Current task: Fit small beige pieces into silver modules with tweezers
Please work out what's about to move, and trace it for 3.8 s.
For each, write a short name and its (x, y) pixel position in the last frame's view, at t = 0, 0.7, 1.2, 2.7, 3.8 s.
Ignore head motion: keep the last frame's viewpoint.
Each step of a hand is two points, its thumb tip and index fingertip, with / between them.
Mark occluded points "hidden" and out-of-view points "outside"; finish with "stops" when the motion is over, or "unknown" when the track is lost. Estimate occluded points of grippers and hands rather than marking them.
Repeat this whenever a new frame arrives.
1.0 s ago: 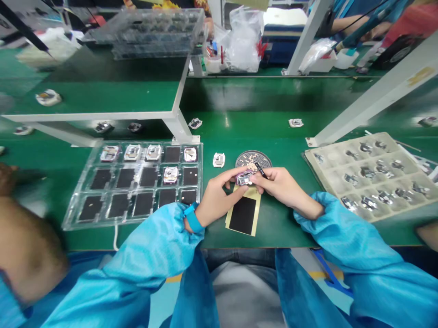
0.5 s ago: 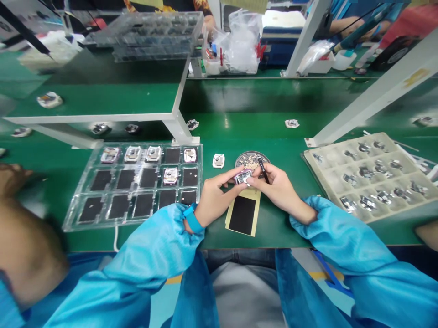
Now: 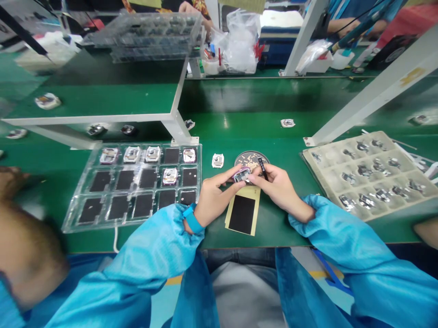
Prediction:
black tweezers: (263, 169) (265, 169) (265, 170) (260, 173) (261, 179)
left hand: (244, 183)/(243, 165) (245, 185)/(243, 164) (245, 185)/(242, 165) (248, 184)/(247, 172) (240, 183)/(246, 175)
right hand: (248, 177)/(253, 180) (249, 177)/(252, 181) (249, 178)/(252, 181) (241, 182)/(242, 179) (249, 182)/(249, 180)

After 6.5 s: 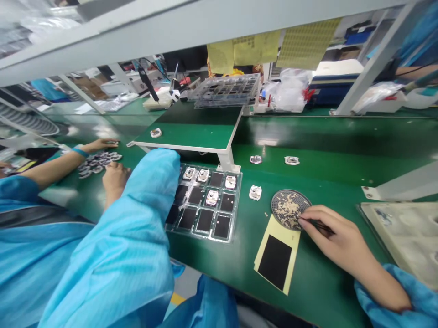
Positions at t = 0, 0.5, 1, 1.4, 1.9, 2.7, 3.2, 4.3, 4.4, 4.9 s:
black tweezers: (319, 226) (322, 220) (319, 223) (322, 227) (335, 203) (306, 226) (307, 229) (311, 226) stops
silver module with white rim: (292, 160) (292, 160) (292, 160) (292, 160) (282, 161) (264, 229) (264, 277) (272, 237) stops
right hand: (306, 224)/(302, 222) (306, 217)/(305, 215) (306, 220)/(303, 216) (308, 224)/(305, 219) (331, 205)/(328, 206) (293, 230)/(291, 227) (298, 231)/(299, 228) (298, 228)/(296, 228) stops

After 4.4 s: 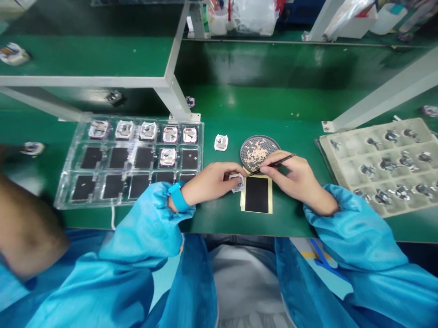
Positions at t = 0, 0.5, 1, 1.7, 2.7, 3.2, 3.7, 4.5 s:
black tweezers: (275, 163) (275, 162) (280, 170) (276, 172) (364, 129) (386, 165) (326, 154) (266, 162)
silver module with white rim: (237, 183) (237, 182) (237, 182) (238, 181) (240, 169) (244, 176) (242, 177) (243, 164)
small circuit board: hidden hidden hidden hidden hidden hidden (305, 155) (250, 165)
left hand: (241, 179)/(247, 179) (239, 179)/(244, 175) (239, 178)/(245, 175) (238, 177)/(245, 173) (245, 167)/(244, 157) (246, 177)/(245, 167) (252, 175)/(252, 169) (242, 172)/(250, 152)
right hand: (262, 169)/(261, 169) (262, 168)/(261, 168) (265, 175)/(264, 174) (261, 179)/(259, 177) (348, 135)/(330, 145) (368, 175)/(370, 169) (312, 157)/(318, 153) (249, 174)/(255, 179)

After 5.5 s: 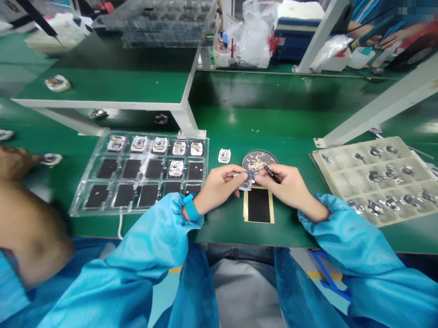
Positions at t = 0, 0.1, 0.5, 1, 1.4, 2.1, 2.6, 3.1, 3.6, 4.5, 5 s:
black tweezers: (271, 173) (274, 171) (268, 174) (270, 171) (264, 173) (268, 173) (277, 174) (265, 180) (266, 179) (295, 158) (282, 169)
silver module with white rim: (246, 181) (247, 178) (245, 173) (247, 172) (248, 172) (249, 174) (251, 172) (249, 173) (248, 175) (221, 129) (221, 129)
silver module with white rim: (224, 156) (224, 156) (224, 156) (224, 156) (224, 156) (224, 156) (224, 156) (224, 156) (224, 156) (224, 156) (233, 158)
left hand: (250, 175)/(249, 175) (246, 171)/(248, 169) (243, 180)/(251, 164) (250, 180)/(251, 163) (251, 178)/(252, 165) (250, 178)/(252, 170) (246, 177)/(254, 168) (245, 177)/(253, 168) (247, 179)/(254, 170) (219, 162)/(225, 145) (228, 160)/(228, 146)
right hand: (256, 175)/(260, 178) (257, 175)/(259, 179) (251, 178)/(251, 181) (252, 177)/(257, 176) (247, 177)/(250, 174) (249, 178)/(256, 179) (253, 182)/(257, 168) (254, 181)/(252, 177) (255, 180)/(253, 176) (287, 157)/(273, 166) (272, 173)/(273, 182)

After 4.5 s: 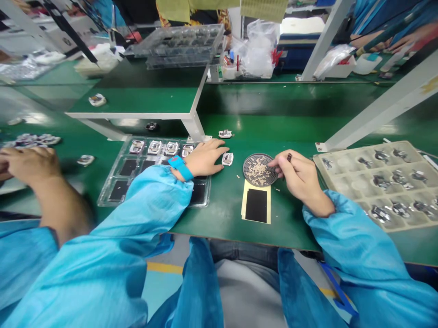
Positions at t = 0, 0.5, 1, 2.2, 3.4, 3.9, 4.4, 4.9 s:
black tweezers: (288, 159) (278, 170) (275, 173) (276, 175) (274, 175) stops
silver module with white rim: (227, 159) (235, 161) (242, 155) (240, 177) stops
left hand: (222, 165)/(229, 149) (231, 163)/(231, 150) (239, 165)/(247, 149) (246, 175)/(242, 172) (245, 178)/(243, 176) stops
right hand: (280, 159)/(269, 167) (267, 173)/(271, 183) (266, 184)/(270, 185) (262, 181)/(263, 177) (258, 179)/(259, 177) stops

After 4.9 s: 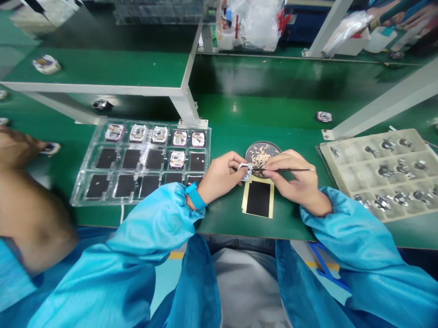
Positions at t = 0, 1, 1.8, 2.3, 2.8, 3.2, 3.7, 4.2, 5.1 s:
black tweezers: (285, 169) (285, 173) (284, 171) (284, 171) (283, 172) (281, 173) (279, 182) (291, 171) (299, 169)
left hand: (249, 169)/(246, 166) (248, 167)/(245, 164) (248, 168)/(246, 165) (248, 168)/(247, 165) (248, 168)/(246, 165) (249, 168)/(246, 165) (249, 167)/(245, 165) (253, 168)/(251, 160) (257, 172)/(256, 163)
right hand: (264, 173)/(266, 171) (266, 174)/(266, 174) (265, 174)/(267, 172) (265, 174)/(266, 173) (265, 174)/(265, 174) (264, 174)/(263, 174) (266, 181)/(261, 181) (269, 173)/(272, 170) (277, 177)/(281, 172)

